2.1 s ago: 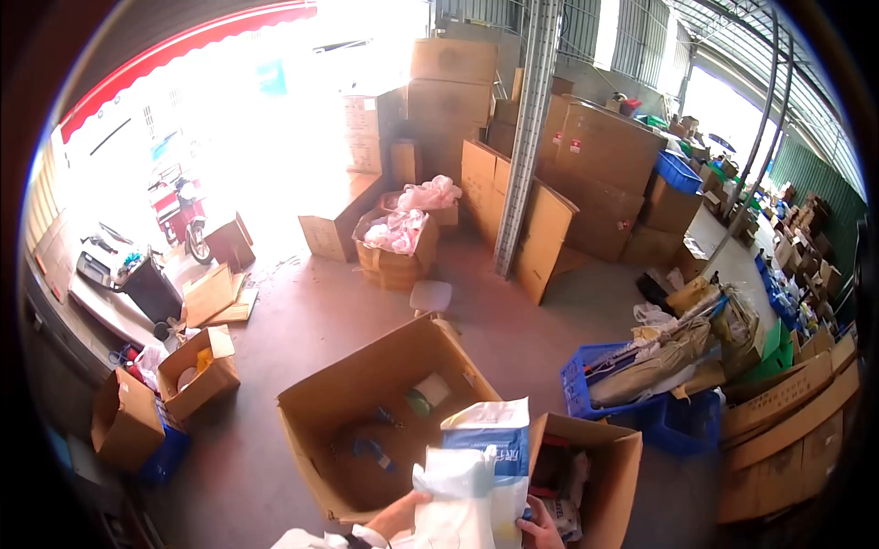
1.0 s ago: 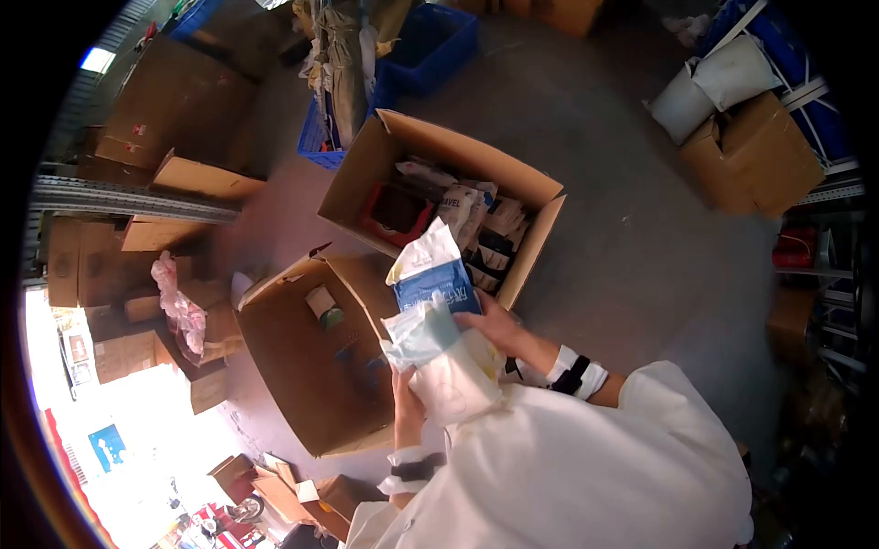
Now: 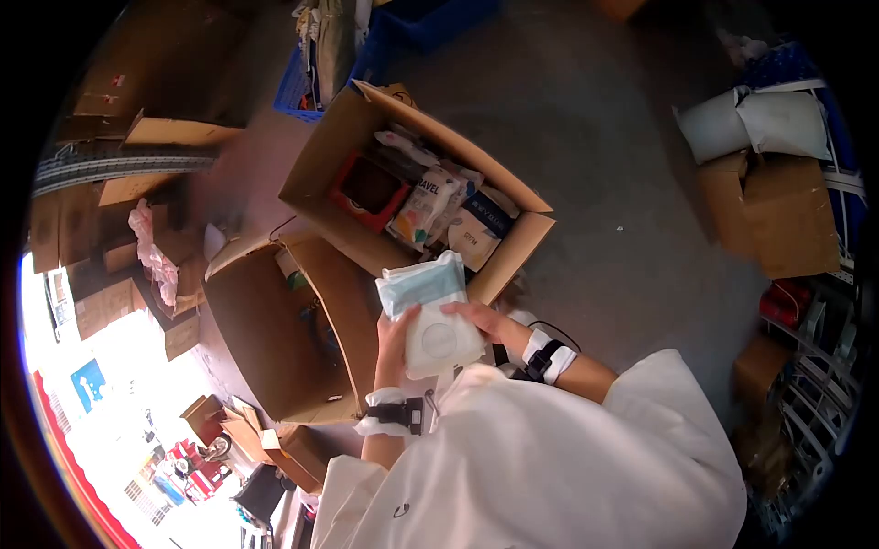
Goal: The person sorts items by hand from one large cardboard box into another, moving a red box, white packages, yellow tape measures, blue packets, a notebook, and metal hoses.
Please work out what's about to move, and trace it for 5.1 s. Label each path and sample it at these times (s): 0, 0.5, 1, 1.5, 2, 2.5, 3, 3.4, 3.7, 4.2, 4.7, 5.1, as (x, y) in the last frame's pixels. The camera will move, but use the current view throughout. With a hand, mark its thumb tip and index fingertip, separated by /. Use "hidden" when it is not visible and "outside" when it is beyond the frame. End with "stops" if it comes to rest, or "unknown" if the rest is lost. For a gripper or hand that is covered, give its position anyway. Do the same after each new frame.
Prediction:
white soft pack with pale blue top: (430, 314) (472, 227) stops
bunch of small blue packets: (331, 336) (331, 336) (331, 336) (331, 336) (331, 336) (331, 336) (331, 360) (332, 363) (343, 357) (307, 321) (323, 314) (292, 332)
left hand: (418, 307)/(410, 299) (398, 347)/(390, 338) (351, 411)/(350, 399) (367, 417)/(371, 407) (383, 369)/(385, 370) (374, 362)/(378, 364) (373, 364)/(377, 366) (370, 366)/(374, 367) (369, 366)/(373, 368) (366, 366)/(370, 368) (359, 368)/(363, 371) (372, 367)/(370, 368)
right hand: (445, 307)/(437, 298) (513, 255)/(519, 248) (501, 275)/(507, 269) (302, 353)/(299, 342) (322, 346)/(323, 339) (335, 340)/(323, 331) (336, 353)/(324, 346) (342, 356)/(333, 358) (348, 353)/(341, 358) (310, 322)/(300, 317) (329, 314)/(320, 307) (289, 338)/(295, 323)

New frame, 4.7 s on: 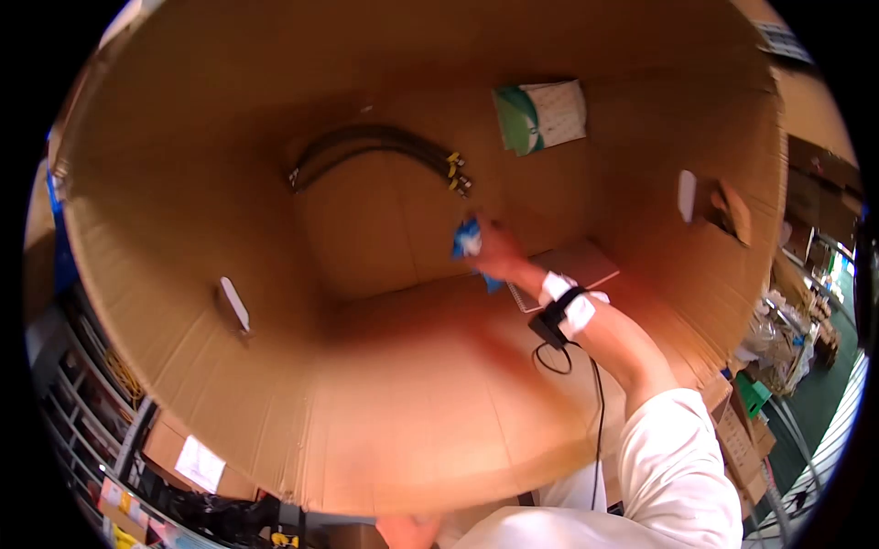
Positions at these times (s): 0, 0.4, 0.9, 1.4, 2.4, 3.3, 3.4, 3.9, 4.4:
bunch of small blue packets: (471, 247) (473, 271) outside (514, 449) hidden hidden hidden (523, 454) (523, 454)
spiral notebook with green cartoon cover: (566, 272) (566, 272) (566, 272) (566, 272) (566, 272) (590, 299) (691, 405) (662, 438) (627, 380)
left hand: (443, 507)/(418, 487) (442, 509)/(419, 483) (435, 521)/(441, 490) (452, 516)/(463, 493) (426, 505)/(404, 479) (447, 499)/(425, 474) (439, 505)/(416, 478) (464, 504)/(464, 473) (484, 500)/(482, 471)
right hand: (466, 259)/(474, 214) (500, 273)/(503, 233) outside (514, 465)/(526, 455) (522, 319)/(535, 289) (603, 331)/(605, 313) (681, 414)/(684, 393) (633, 478)/(631, 469) (598, 403)/(588, 404)

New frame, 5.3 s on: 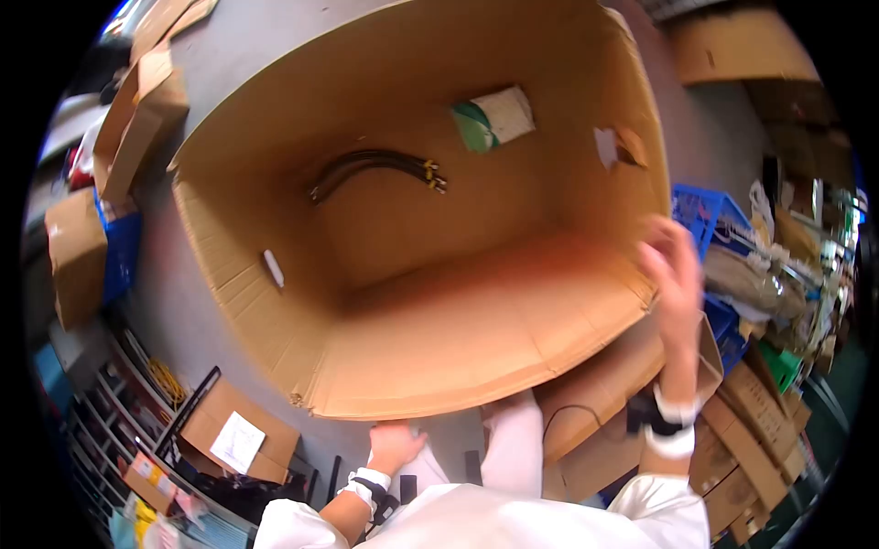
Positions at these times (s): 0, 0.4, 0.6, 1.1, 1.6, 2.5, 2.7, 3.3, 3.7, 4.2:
bundle of braided metal hoses: (376, 159) (376, 159) (373, 161) (446, 114) (443, 111) (489, 218) (553, 353) (619, 544) outside (647, 466)
green and white flat packet: (493, 119) (493, 119) (493, 119) (491, 113) (493, 114) (456, 279) (490, 455) (568, 498) (638, 471) (632, 463)
left hand: (425, 434)/(406, 418) (404, 417)/(391, 402) (405, 402)/(392, 388) (418, 383)/(404, 369) (421, 381)/(406, 366) (406, 431)/(388, 405) (424, 506)/(445, 464) (565, 543)/(560, 517) (598, 518)/(596, 482) (356, 508)/(356, 479)
right hand: (646, 247)/(646, 225) (388, 160)/(393, 147) (398, 176)/(401, 163) (465, 132)/(485, 108) (471, 136)/(485, 117) (498, 286)/(495, 273) (560, 521)/(564, 487) outside outside (601, 502)/(604, 497)

